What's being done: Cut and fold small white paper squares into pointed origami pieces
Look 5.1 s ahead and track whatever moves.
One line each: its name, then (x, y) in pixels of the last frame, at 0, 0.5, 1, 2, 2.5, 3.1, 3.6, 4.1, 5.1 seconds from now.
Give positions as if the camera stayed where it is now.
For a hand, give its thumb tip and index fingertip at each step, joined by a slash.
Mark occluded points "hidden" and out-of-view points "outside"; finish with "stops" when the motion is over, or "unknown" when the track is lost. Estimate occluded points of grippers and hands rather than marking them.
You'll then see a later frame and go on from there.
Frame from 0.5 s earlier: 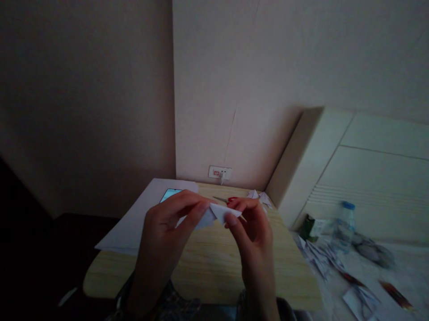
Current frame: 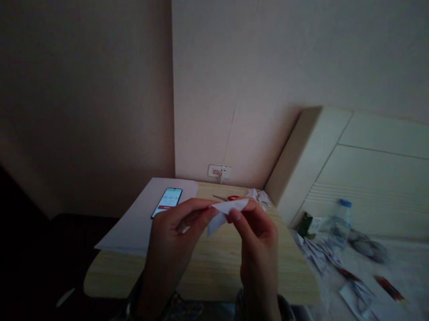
folded white paper triangle: (223, 212) (221, 216) (221, 217) (218, 217) (227, 216) (227, 217) (225, 220) stops
left hand: (213, 209)/(222, 208) (213, 206)/(219, 210) (215, 212)/(219, 212) (207, 205)/(213, 208) (215, 214)/(219, 219) (219, 220)/(216, 231) (221, 220)/(220, 222) stops
right hand: (228, 209)/(231, 213) (226, 214)/(232, 224) (226, 214)/(234, 224) (228, 215)/(228, 216) (229, 215)/(232, 218) (233, 213)/(237, 219) (230, 214)/(232, 222) stops

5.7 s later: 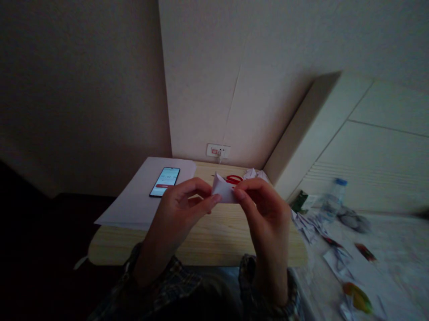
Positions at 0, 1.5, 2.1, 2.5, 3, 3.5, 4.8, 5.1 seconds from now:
left hand: (220, 197)/(213, 208) (219, 193)/(216, 199) (220, 192)/(220, 196) (219, 193)/(214, 191) (222, 198)/(221, 200) (224, 197)/(227, 193) (220, 196)/(228, 188) (220, 193)/(224, 188)
right hand: (232, 189)/(234, 193) (230, 189)/(230, 203) (221, 191)/(227, 199) (232, 187)/(227, 205) (227, 191)/(232, 191) (234, 188)/(238, 195) stops

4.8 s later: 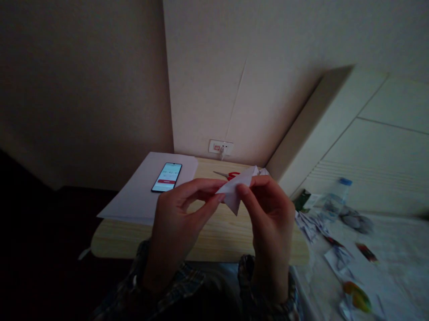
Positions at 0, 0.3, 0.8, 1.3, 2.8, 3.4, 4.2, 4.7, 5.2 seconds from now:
folded white paper triangle: (233, 189) (233, 192) (225, 185) (222, 189) (225, 186) (232, 191) (231, 198) (227, 196) (219, 196)
left hand: (223, 193)/(231, 185) (223, 190)/(227, 185) (218, 186)/(215, 180) (214, 189)/(211, 189) (218, 185)/(211, 194) (235, 194)/(229, 189) (223, 190)/(223, 198) (223, 190)/(226, 195) (222, 189)/(216, 199)
right hand: (237, 184)/(241, 189) (237, 186)/(242, 191) (226, 189)/(232, 198) (224, 194)/(232, 206) (224, 196)/(231, 208) (235, 187)/(240, 198) (231, 196)/(230, 203) (228, 195)/(228, 204) (220, 197)/(223, 212)

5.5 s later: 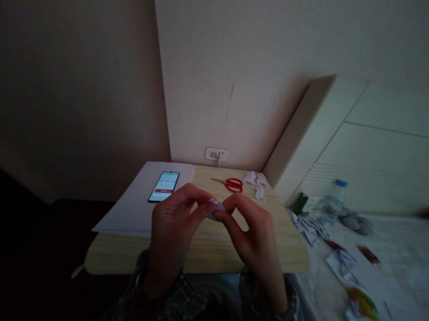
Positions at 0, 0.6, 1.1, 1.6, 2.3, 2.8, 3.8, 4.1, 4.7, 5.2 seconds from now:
folded white paper triangle: (214, 208) (225, 212) (224, 206) (220, 201) (191, 184) (169, 179) (179, 182) (181, 184) (181, 188) (180, 189)
red-handled scissors: (227, 183) (227, 183) (227, 183) (227, 183) (225, 184) (235, 185) (214, 220) (213, 220) stops
left hand: (217, 199)/(213, 205) (228, 217)/(227, 230) (226, 205)/(205, 195) (217, 203)/(217, 198) (191, 187)/(182, 179) (188, 186)/(173, 171) (197, 195)/(184, 178) (200, 195)/(189, 180) (200, 199)/(188, 183) (200, 199)/(187, 183)
right hand: (213, 208)/(218, 224) (232, 200)/(224, 210) (239, 200)/(232, 200) (219, 204)/(224, 221) (225, 183)/(227, 179) (222, 185)/(229, 188) (209, 226)/(214, 243) (204, 228)/(213, 243) (203, 227)/(213, 246) (201, 226)/(212, 246)

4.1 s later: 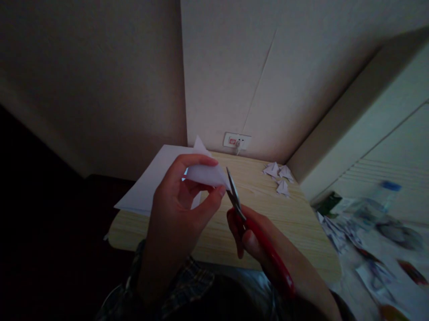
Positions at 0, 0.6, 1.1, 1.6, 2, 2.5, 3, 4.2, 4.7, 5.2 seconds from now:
folded white paper triangle: (206, 171) (205, 175) (204, 176) (206, 176) (207, 177) (208, 176) (208, 178) (209, 179) (216, 182) (214, 175)
red-handled scissors: (245, 219) (243, 221) (242, 223) (245, 222) (247, 222) (247, 222) (249, 224) (247, 227) (246, 212) (238, 204)
left hand: (228, 186)/(217, 167) (226, 191)/(214, 170) (227, 191)/(213, 170) (230, 193)/(211, 171) (230, 193)/(212, 172) (224, 182)/(211, 174) (223, 184)/(214, 177) (223, 187)/(217, 179) (230, 189)/(221, 182) (222, 180)/(211, 148)
right hand: (239, 232)/(239, 242) (236, 228)/(238, 246) (234, 228)/(238, 246) (234, 225)/(244, 244) (241, 230)/(246, 250) (242, 233)/(246, 251) (240, 235)/(249, 253) (241, 233)/(249, 249) (235, 206)/(243, 229) (240, 205)/(237, 202)

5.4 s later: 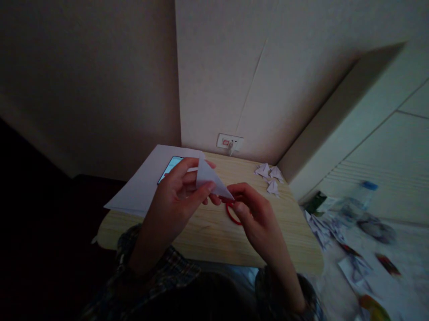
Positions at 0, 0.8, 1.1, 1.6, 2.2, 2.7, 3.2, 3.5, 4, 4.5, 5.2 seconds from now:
folded white paper triangle: (210, 179) (220, 198) (225, 194) (224, 195) (227, 208) (228, 202) (230, 205) (232, 207) (228, 204) (227, 211) (232, 213)
left hand: (215, 183)/(213, 172) (210, 175)/(218, 179) (226, 198)/(223, 213) (226, 199)/(222, 208) (225, 213)/(213, 225) (221, 200)/(212, 210) (221, 194)/(216, 202) (223, 185)/(218, 197) (233, 205)/(226, 213) (232, 211)/(225, 222) (229, 200)/(229, 207)
right hand: (225, 196)/(218, 198) (236, 195)/(243, 214) (242, 194)/(245, 214) (231, 197)/(237, 214) (234, 196)/(236, 210) (238, 197)/(242, 207) (237, 196)/(240, 211) (240, 196)/(243, 213) (236, 198)/(241, 215) (234, 197)/(240, 210) (234, 203)/(237, 213)

